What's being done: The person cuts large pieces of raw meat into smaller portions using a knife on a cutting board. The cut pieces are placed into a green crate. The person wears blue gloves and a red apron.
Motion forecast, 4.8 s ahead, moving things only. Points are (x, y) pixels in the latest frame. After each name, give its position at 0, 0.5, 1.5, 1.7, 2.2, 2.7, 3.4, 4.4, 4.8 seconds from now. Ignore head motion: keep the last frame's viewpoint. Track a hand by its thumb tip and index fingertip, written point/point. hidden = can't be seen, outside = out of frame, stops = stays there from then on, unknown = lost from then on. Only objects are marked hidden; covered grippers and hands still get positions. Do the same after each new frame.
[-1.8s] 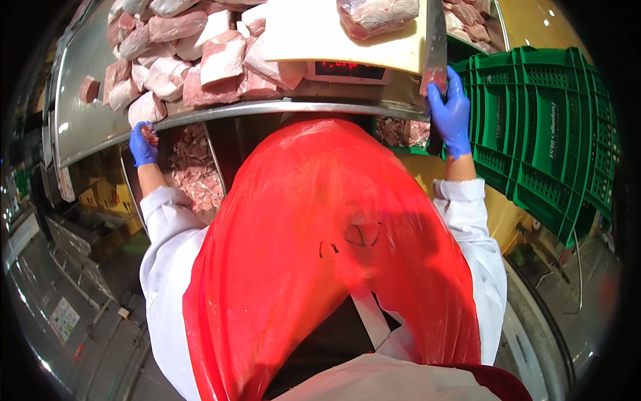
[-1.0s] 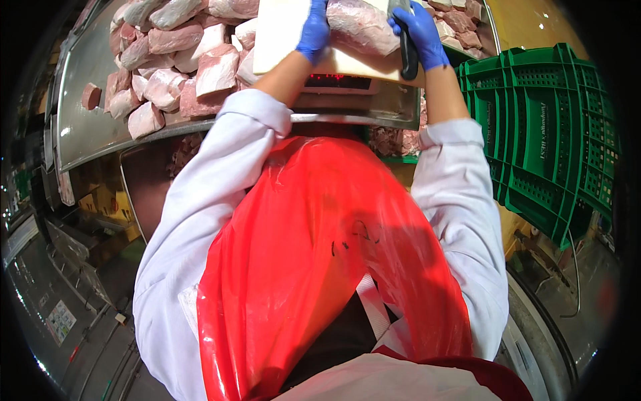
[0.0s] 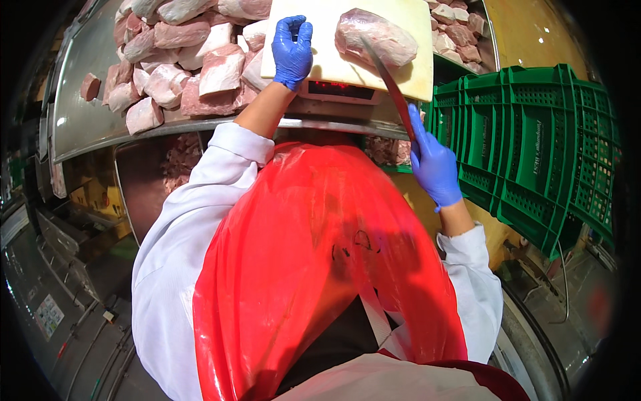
large knife with black handle: (395, 90) (365, 76) (446, 89) (449, 93) (438, 96) (396, 60) (397, 115) (403, 90) (377, 52)
left hand: (307, 26)/(303, 20) (283, 28)/(278, 23) (174, 127)/(169, 128) (198, 90)/(189, 78) (378, 56)/(396, 15) (301, 6)/outside (336, 37)/(320, 34) (349, 57)/(343, 59) (337, 57)/(332, 59)
right hand: (417, 147)/(410, 110) (402, 127)/(382, 87) (432, 116)/(460, 91) (432, 118)/(466, 99) (423, 127)/(457, 109) (394, 94)/(412, 64) (412, 156)/(413, 129) (438, 132)/(419, 102) (410, 90)/(396, 60)

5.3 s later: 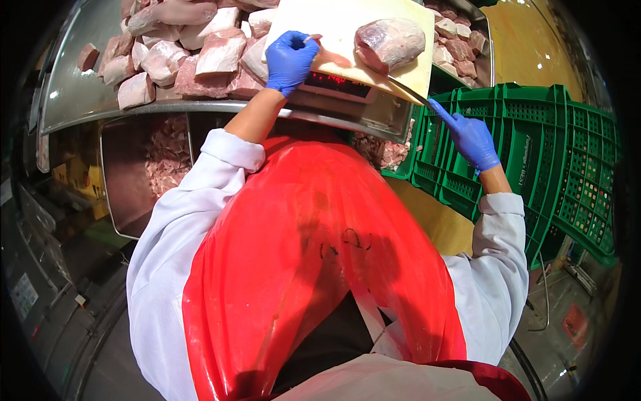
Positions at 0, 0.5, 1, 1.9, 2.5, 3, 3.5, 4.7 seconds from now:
large knife with black handle: (415, 94) (474, 130) (459, 201) (459, 132) (473, 142) (468, 166) (463, 121) (346, 32)
pink pork chunk with partial fat cap: (220, 53) (220, 53) (220, 53) (227, 40) (366, 25) (379, 41) stops
left hand: (314, 41)/(312, 42) (425, 19)/(429, 13) (376, 65)/(400, 42) (241, 54)/(209, 36) (361, 29)/outside (324, 26)/(309, 3) (327, 39)/(319, 36) (344, 57)/(340, 56)
right hand: (457, 127)/(432, 101) (459, 154)/(483, 137) (437, 210)/(464, 204) (439, 152)/(468, 138) (447, 159)/(478, 149) (439, 176)/(461, 171) (442, 144)/(457, 135) (378, 76)/(367, 43)

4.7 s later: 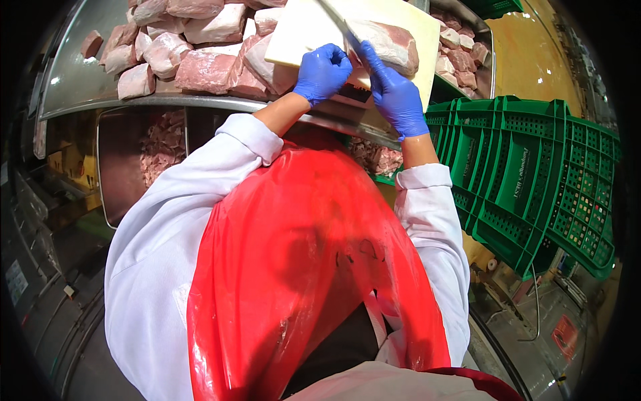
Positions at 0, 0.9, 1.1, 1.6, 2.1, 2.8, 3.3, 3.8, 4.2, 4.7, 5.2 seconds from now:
large knife with black handle: (351, 36) (366, 59) (359, 118) (378, 37) (365, 97) (320, 102) (375, 19) (386, 48) (361, 73) (386, 80) (355, 71)
narrow pink meat strip: (357, 72) (333, 62) (333, 62) (333, 62) (333, 62) (333, 62) (336, 62) (339, 62) (342, 64) hidden hidden
flat pink pork slice: hidden hidden hidden hidden (348, 44) (350, 45) (358, 35) (336, 26) (336, 26) (341, 37) (347, 14)
left hand: (347, 61)/(342, 60) (309, 47)/(305, 39) (332, 41)/(323, 33) (350, 47)/(346, 47) (352, 29)/(347, 21) (349, 21)/(343, 18) (353, 37)/(351, 33) (341, 58)/(344, 47) (333, 64)/(331, 60) (332, 43)/(341, 29) (341, 13)/(338, 6)
right hand: (379, 81)/(371, 48) (360, 107)/(374, 76) (355, 165)/(369, 138) (356, 78)/(386, 55) (335, 135)/(368, 109) (303, 141)/(337, 108) (353, 45)/(385, 28) (367, 100)/(390, 60) (367, 129)/(368, 86) (374, 134)/(393, 97) (352, 129)/(363, 87)

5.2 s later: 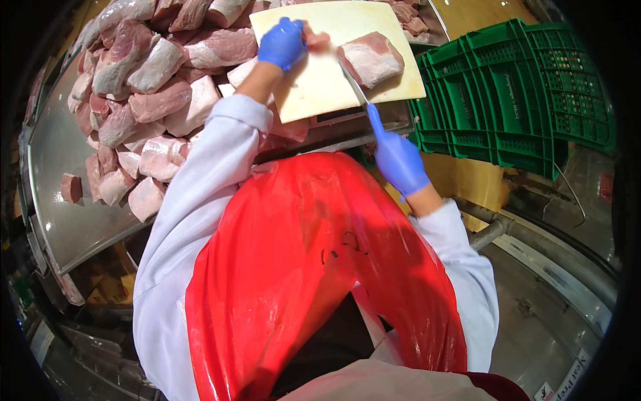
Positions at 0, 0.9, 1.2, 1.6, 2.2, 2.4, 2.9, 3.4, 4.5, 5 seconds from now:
large knife with black handle: (359, 92) (407, 82) (379, 56) (412, 41) (397, 107) (414, 78) (359, 78) (371, 105) (453, 148) (434, 112)
pink pork chunk with partial fat cap: (372, 60) (372, 60) (352, 60) (376, 58) (376, 58) (376, 58) (376, 58) (376, 58) (412, 8) hidden
small ragged meat trimming: hidden hidden hidden hidden hidden (342, 77) (343, 75) (317, 54) hidden hidden
left hand: (309, 40)/(301, 35) (173, 148)/(161, 138) (329, 47)/(321, 37) (326, 81)/(315, 71) (324, 73)/(311, 71) (347, 77)/(341, 71) (338, 78)/(333, 75) (305, 44)/(301, 44) (412, 4)/outside (272, 137)/(250, 103)
right hand: (382, 143)/(374, 104) (399, 94)/(405, 70) (381, 53)/(380, 44) (412, 45)/(412, 21) (428, 137)/(416, 111) (424, 117)/(425, 89) (389, 113)/(373, 83) (396, 159)/(389, 122) (441, 174)/(459, 156) (431, 140)/(442, 113)

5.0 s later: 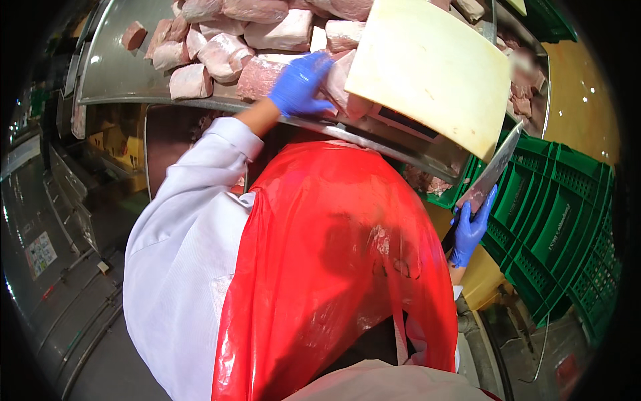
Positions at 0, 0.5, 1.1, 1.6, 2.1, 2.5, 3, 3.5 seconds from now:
large knife with black handle: (487, 180) (470, 178) (474, 195) (487, 139) (462, 69) (422, 48) (450, 131) (412, 77)
rectangular pork block with white fat: (344, 35) (332, 46) (447, 71) stops
left hand: (329, 99)/(329, 57) (324, 48)/(323, 32) (440, 85)/(430, 39) (418, 11)/(421, 8) (366, 12)/(365, 1) (367, 10)/outside (411, 61)/(410, 48) (395, 56)/(397, 52)
right hand: (467, 203)/(494, 187) (451, 207)/(479, 187) (451, 220)/(481, 208) (460, 156)/(477, 146) (454, 73)/(475, 56) (417, 71)/(438, 45) (425, 176)/(460, 141) (414, 135)/(425, 90)

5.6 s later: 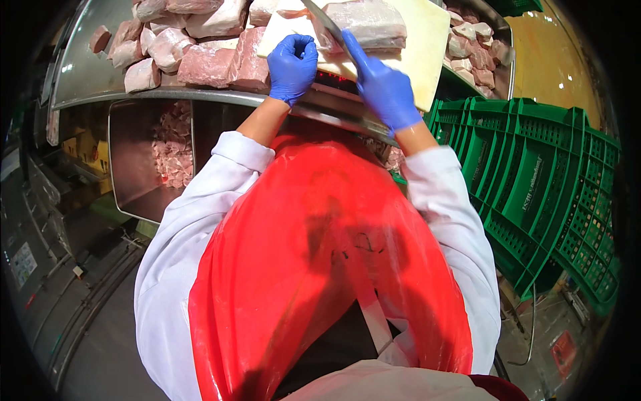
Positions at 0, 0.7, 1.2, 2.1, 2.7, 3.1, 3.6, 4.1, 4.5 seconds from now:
large knife with black handle: (330, 26) (352, 31) (368, 99) (378, 104) (380, 34) (351, 57) (430, 129) (473, 187) (471, 154)
thin pink meat slice: hidden hidden hidden hidden (315, 32) (321, 38) (323, 15) (334, 3) hidden
left hand: (313, 43)/(311, 41) (325, 61)/(322, 54) (289, 27)/(291, 14) (288, 12)/(289, 10) (336, 56)/(329, 53) (329, 56)/(323, 56) (330, 42)/(325, 22) outside (403, 3)/outside
right hand: (369, 73)/(348, 35) (367, 79)/(366, 38) (375, 152)/(379, 113) (403, 177)/(393, 130) (384, 76)/(393, 39) (395, 106)/(368, 67) (434, 174)/(444, 141) (454, 207)/(481, 195) (446, 174)/(462, 165)

